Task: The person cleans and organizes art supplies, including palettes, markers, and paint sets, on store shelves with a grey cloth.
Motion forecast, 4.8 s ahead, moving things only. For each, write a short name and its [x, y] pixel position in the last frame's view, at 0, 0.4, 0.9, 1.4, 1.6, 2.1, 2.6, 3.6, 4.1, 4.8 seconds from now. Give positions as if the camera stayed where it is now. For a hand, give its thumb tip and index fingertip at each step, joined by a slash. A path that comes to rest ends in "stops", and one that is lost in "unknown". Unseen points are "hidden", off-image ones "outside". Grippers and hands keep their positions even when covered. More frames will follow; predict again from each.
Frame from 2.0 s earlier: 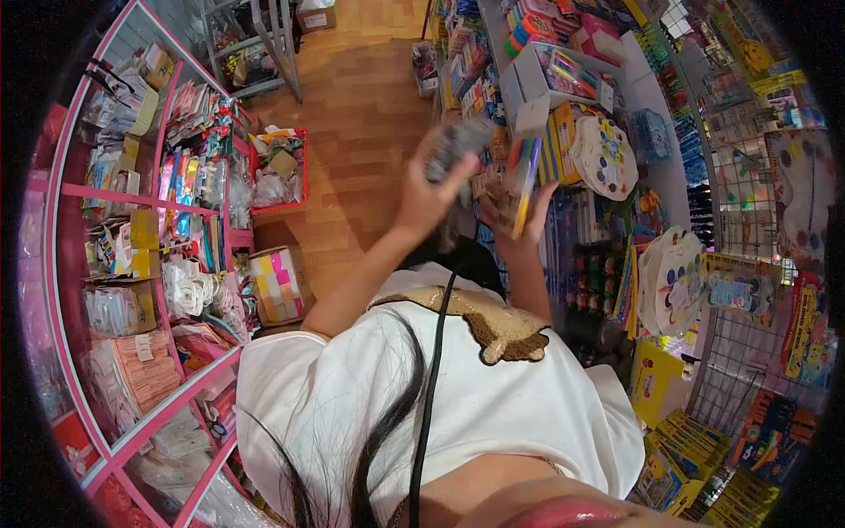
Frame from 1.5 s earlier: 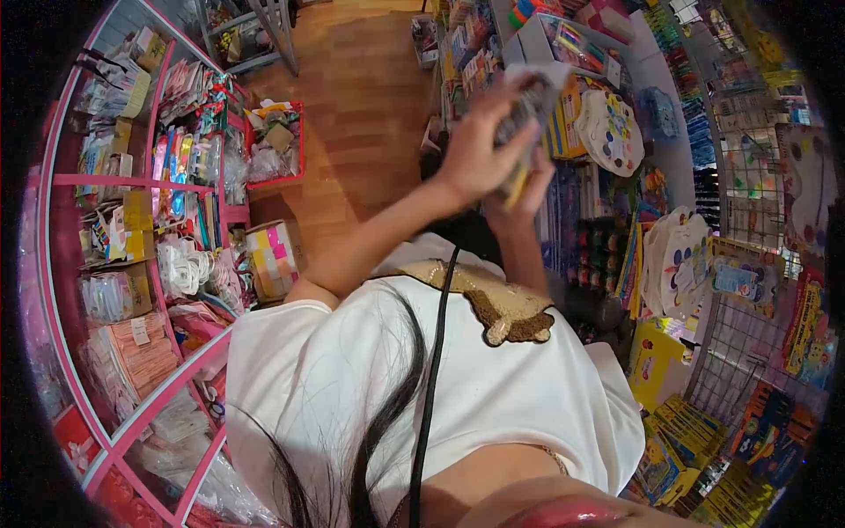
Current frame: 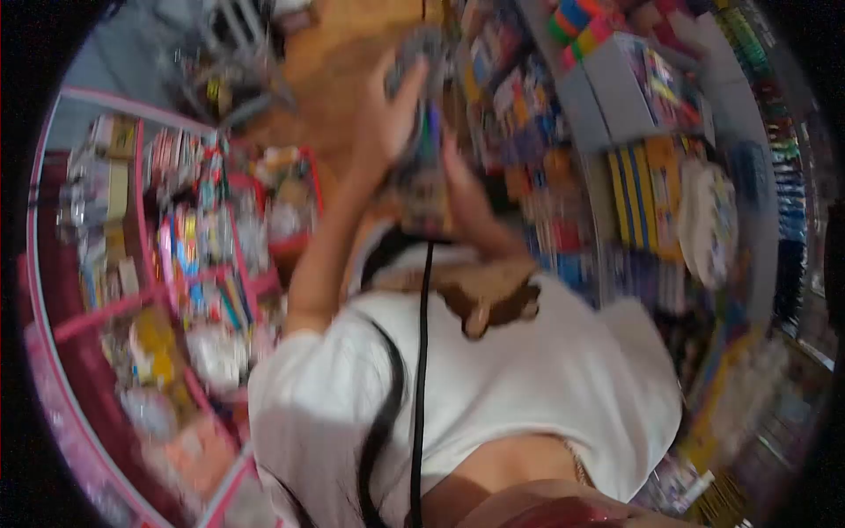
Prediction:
grey cloth: [417, 66] [466, 77] [504, 77] [518, 164] [566, 154] [693, 103] [672, 91] stops
pack of colored markers: [425, 148] [470, 70] [495, 65] [530, 151] [490, 147] [611, 298] [676, 384] [781, 182] hidden [805, 133]
left hand: [429, 64]/[415, 51] [471, 77]/[474, 61] [495, 79]/[519, 64] [492, 167]/[530, 165] [561, 152]/[586, 148] [726, 112]/[729, 84] [729, 308]/[733, 285] unknown
right hand: [450, 134]/[420, 129] [475, 94]/[472, 81] [498, 86]/[524, 84] [516, 191]/[546, 164] [476, 156]/[531, 167] [582, 317]/[631, 294] [644, 360]/[688, 367] unknown

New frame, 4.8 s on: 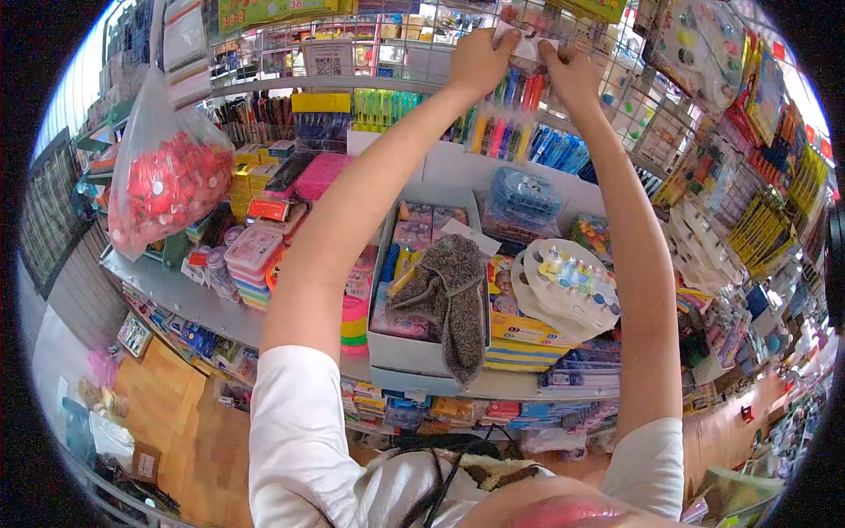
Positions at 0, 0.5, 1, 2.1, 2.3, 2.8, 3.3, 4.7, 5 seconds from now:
grey cloth: [449, 290] [449, 290] [449, 290] [449, 290] [449, 290] [452, 304] [416, 233] [440, 251] [440, 251]
pack of colored markers: [512, 99] [500, 94] hidden hidden hidden hidden [497, 126] hidden hidden
pack of colored markers: [429, 256] [429, 256] [429, 256] [429, 256] [429, 256] [429, 256] [448, 268] [501, 104] [499, 99]
left hand: [525, 34]/[503, 44] [507, 35]/[485, 47] unknown

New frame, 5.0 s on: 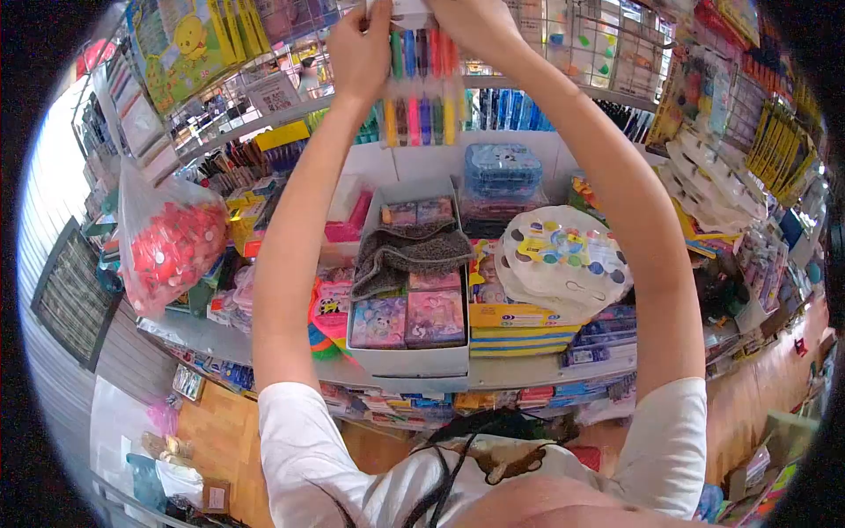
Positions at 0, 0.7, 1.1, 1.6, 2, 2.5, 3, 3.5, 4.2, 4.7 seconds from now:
pack of colored markers: [421, 82] [432, 89] [428, 88] [432, 81] [443, 78] [421, 76] stops
white watercolor palette set: [565, 257] [565, 257] [565, 257] [565, 257] [565, 257] [565, 257] [565, 259] [574, 256] [580, 255] [594, 235]
left hand: [390, 2]/[388, 25] [399, 7]/[398, 36] [405, 10]/[396, 31] [408, 22]/[396, 33] [415, 31]/[395, 55] [534, 161]/[505, 159] [582, 274]/[556, 232] [589, 307]/[597, 259] [583, 292]/[597, 276] [615, 304]/[628, 281]
right hand: outside outside outside [439, 6]/[448, 9] [478, 38]/[498, 11] [681, 209]/[667, 178] [670, 305]/[662, 289] [664, 303]/[661, 280] [648, 262]/[634, 256] [650, 249]/[660, 234]

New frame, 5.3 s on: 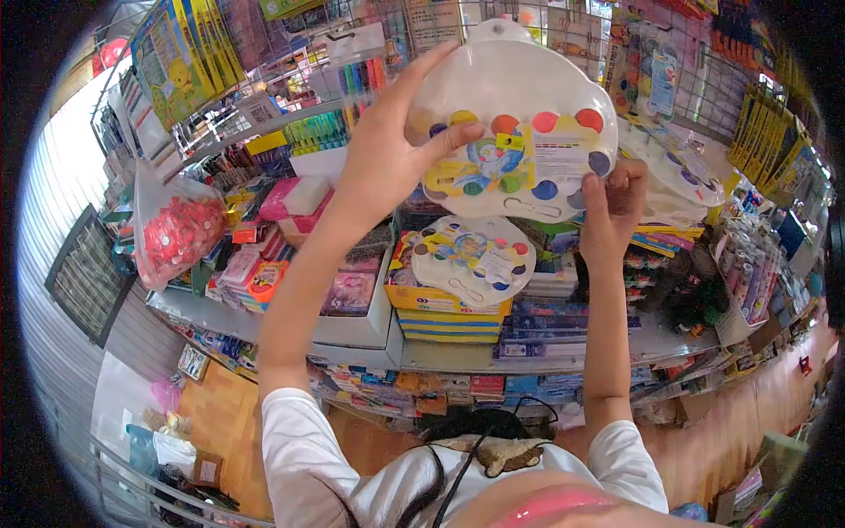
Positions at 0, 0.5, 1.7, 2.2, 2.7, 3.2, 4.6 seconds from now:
white watercolor palette set: [512, 129] [521, 123] [496, 99] [494, 87] [491, 73] hidden hidden
white watercolor palette set: [473, 259] [473, 259] [473, 259] [474, 262] [471, 226] [442, 106] [482, 86]
left hand: [485, 138]/[450, 53] [505, 105]/[476, 34] [479, 68]/[463, 25] [460, 236]/[446, 198] [458, 241]/[438, 176] [481, 148]/[451, 32] [483, 98]/[464, 32]
right hand: [583, 175]/[611, 181] [590, 161]/[612, 169] [529, 171]/[536, 155] [503, 253]/[526, 241] [508, 242]/[526, 195] [570, 125]/[592, 80] [537, 131]/[547, 87]

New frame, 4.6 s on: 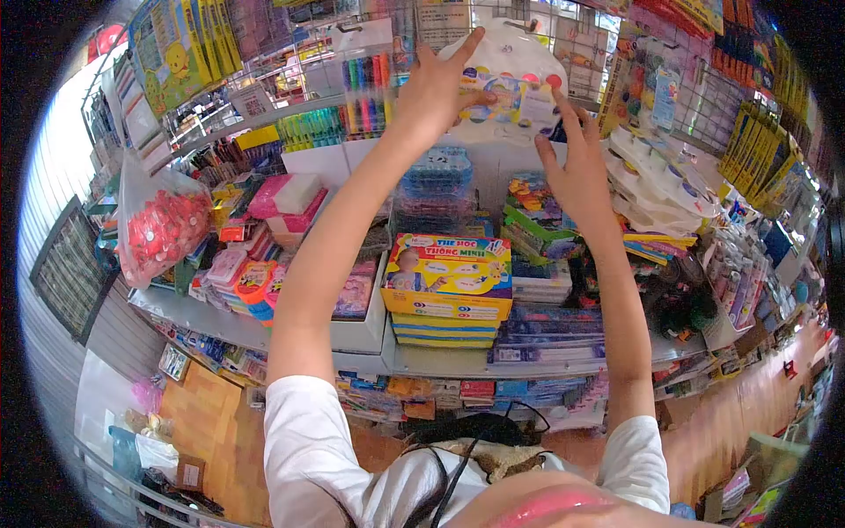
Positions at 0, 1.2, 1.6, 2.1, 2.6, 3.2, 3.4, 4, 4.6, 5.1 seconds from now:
white watercolor palette set: [667, 172] [671, 179] [675, 184] [683, 187] [767, 263] [613, 435] [554, 468] [583, 445] [719, 324] [706, 274]
left hand: [493, 102]/[479, 35] [499, 98]/[497, 71] [576, 155]/[574, 143] [621, 224]/[642, 190] [605, 241]/[620, 201] [507, 478]/[516, 445] [520, 511]/[525, 461] [554, 472]/[558, 457] [711, 332]/[697, 319] [698, 333]/[676, 302]
right hand: [546, 139]/[559, 96] [701, 220]/[709, 194] [698, 224]/[709, 202] [712, 224]/[722, 214] [762, 308]/[783, 307] [617, 466]/[637, 460] [558, 497]/[576, 494] [552, 498]/[564, 493] [738, 329]/[747, 292] [740, 320]/[727, 283]

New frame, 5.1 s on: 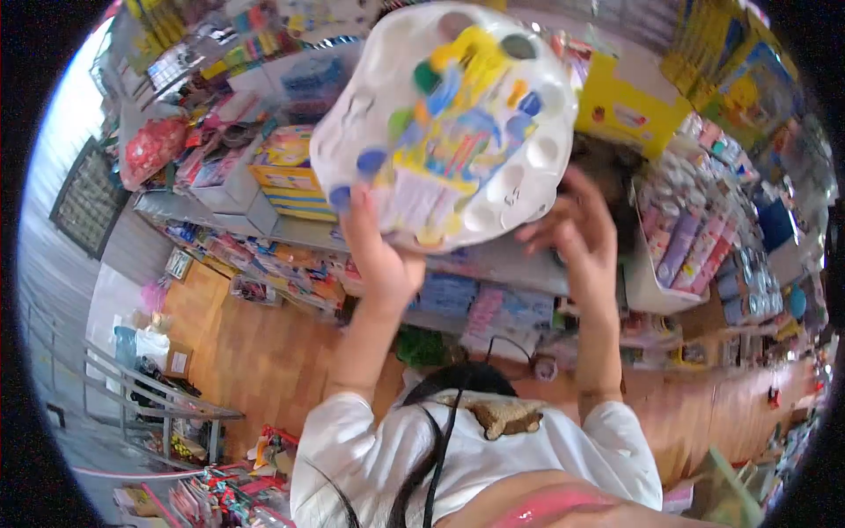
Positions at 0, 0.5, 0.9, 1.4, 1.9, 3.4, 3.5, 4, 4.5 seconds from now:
white watercolor palette set: [446, 129] [362, 148] [269, 104] [228, 62] [247, 50] [292, 35] stops
white watercolor palette set: [442, 47] [442, 47] [442, 47] [442, 47] [442, 47] [443, 46] [445, 44] outside [295, 71]
left hand: [353, 192]/[376, 160] [294, 214]/[302, 171] [251, 145]/[259, 128] [222, 96]/[233, 86] [240, 83]/[251, 73] [375, 68]/[396, 27] [376, 63]/[396, 25] [316, 21]/outside [233, 72]/[237, 39]
right hand: [556, 224]/[559, 168] [426, 137]/[439, 104] [299, 77]/[324, 52] [258, 37]/[273, 11] [274, 22]/outside [490, 67]/[467, 25] [494, 60]/[471, 22] outside [311, 21]/[325, 43]

